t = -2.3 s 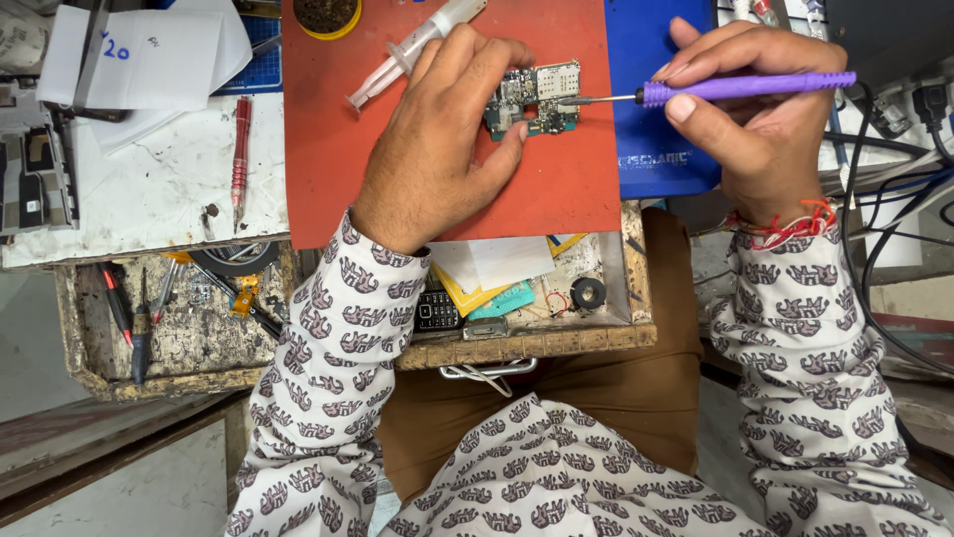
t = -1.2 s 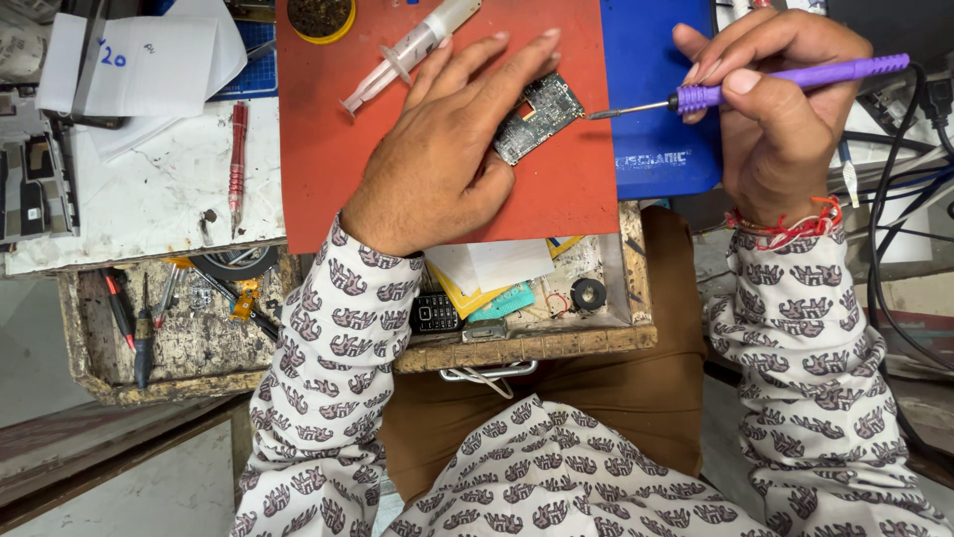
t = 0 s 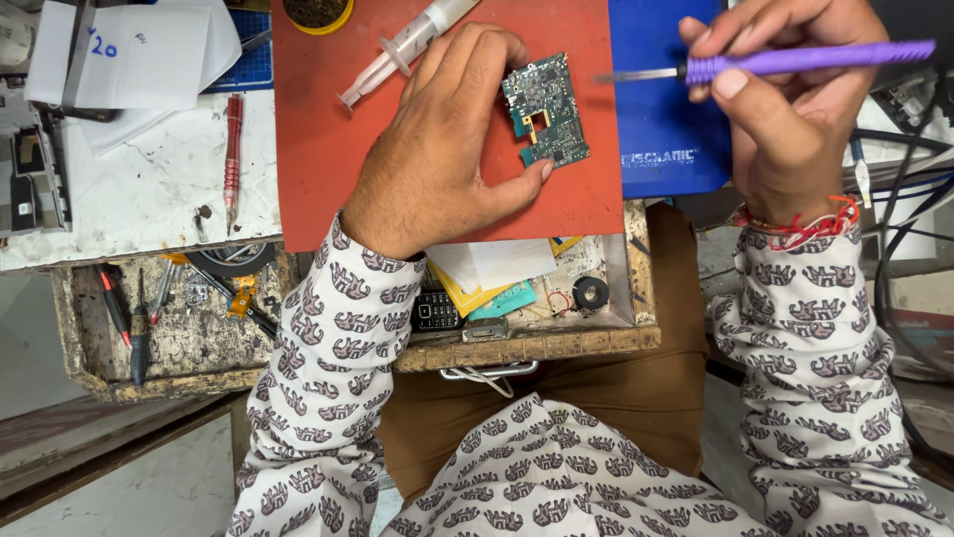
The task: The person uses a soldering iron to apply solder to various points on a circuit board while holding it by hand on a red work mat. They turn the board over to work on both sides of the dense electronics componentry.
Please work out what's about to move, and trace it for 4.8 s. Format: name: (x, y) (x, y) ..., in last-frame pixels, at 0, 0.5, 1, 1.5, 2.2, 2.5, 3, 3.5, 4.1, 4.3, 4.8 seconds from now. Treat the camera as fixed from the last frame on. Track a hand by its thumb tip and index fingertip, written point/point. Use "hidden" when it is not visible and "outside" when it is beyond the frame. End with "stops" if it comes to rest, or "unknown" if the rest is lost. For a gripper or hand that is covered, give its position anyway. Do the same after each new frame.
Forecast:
small circuit board: (547, 112) (557, 120) (598, 109) (600, 114) (595, 118) (594, 115) (620, 115) (586, 121) (570, 131) stops
purple soldering iron: (768, 63) (770, 75) (792, 73) (795, 79) (793, 81) (789, 79) (827, 79) (779, 82) (751, 85) (755, 95) (759, 95)
left hand: (540, 167)/(522, 62) (547, 169)/(535, 72) (571, 161)/(582, 51) (583, 167)/(582, 58) (580, 171)/(573, 59) (581, 169)/(574, 61) (601, 166)/(603, 54) (569, 171)/(565, 63) (557, 182)/(547, 79) (556, 175)/(544, 75) (558, 178)/(544, 85)
right hand: (723, 73)/(749, 46) (724, 89)/(744, 66) (755, 93)/(770, 78) (752, 98)/(767, 87) (756, 95)/(766, 86) (753, 93)/(762, 84) (785, 92)/(800, 77) (743, 100)/(754, 89) (714, 92)/(724, 78) (715, 99)/(724, 97) (714, 98)/(728, 81)

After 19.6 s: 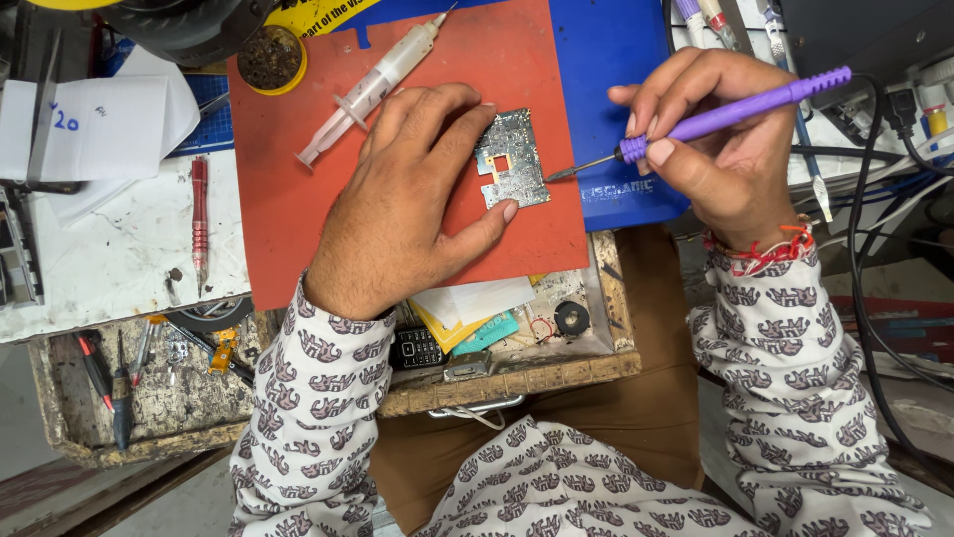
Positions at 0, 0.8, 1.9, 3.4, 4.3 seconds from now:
small circuit board: (511, 158) (511, 157) (508, 161) (501, 163) (495, 139)
purple soldering iron: (698, 125) (697, 124) (711, 114) (728, 144) (710, 125)
left hand: (506, 210)/(488, 110) (506, 209)/(488, 109) (505, 212)/(484, 114) (505, 216)/(467, 120) (499, 194)/(460, 93)
right hand: (648, 133)/(660, 127) (648, 134)/(659, 125) (661, 118)/(674, 112) (696, 130)/(706, 129) (683, 114)/(724, 101)

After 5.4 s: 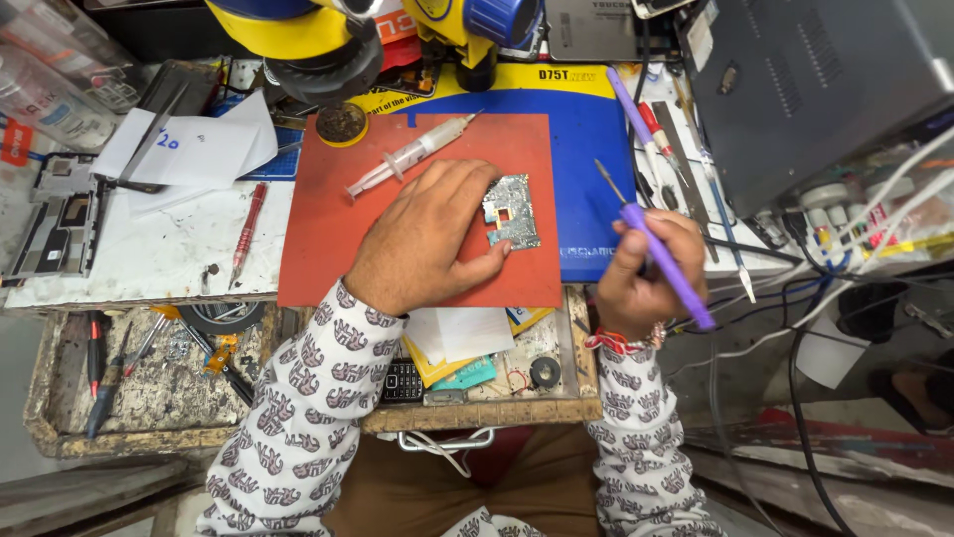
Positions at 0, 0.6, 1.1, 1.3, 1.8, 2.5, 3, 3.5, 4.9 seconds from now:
small circuit board: (511, 213) (512, 215) (511, 213) (512, 211) (513, 213) (509, 209) (503, 203) (490, 213) (475, 227)
purple soldering iron: (651, 242) (618, 250) (611, 251) (610, 249) (612, 251) (609, 245) (604, 240) (594, 245) (606, 242)
left hand: (502, 247)/(494, 174) (502, 247)/(494, 178) (501, 247)/(495, 174) (502, 245)/(497, 174) (503, 246)/(497, 174) (497, 243)/(489, 169) (494, 237)/(487, 163) (481, 244)/(475, 170) (483, 264)/(467, 185)
right hand: (632, 227)/(656, 218) (601, 232)/(619, 224) (596, 229)/(615, 223) (595, 230)/(614, 224) (595, 232)/(615, 227) (592, 225)/(611, 219) (588, 220)/(605, 216) (581, 226)/(598, 218) (590, 235)/(602, 217)

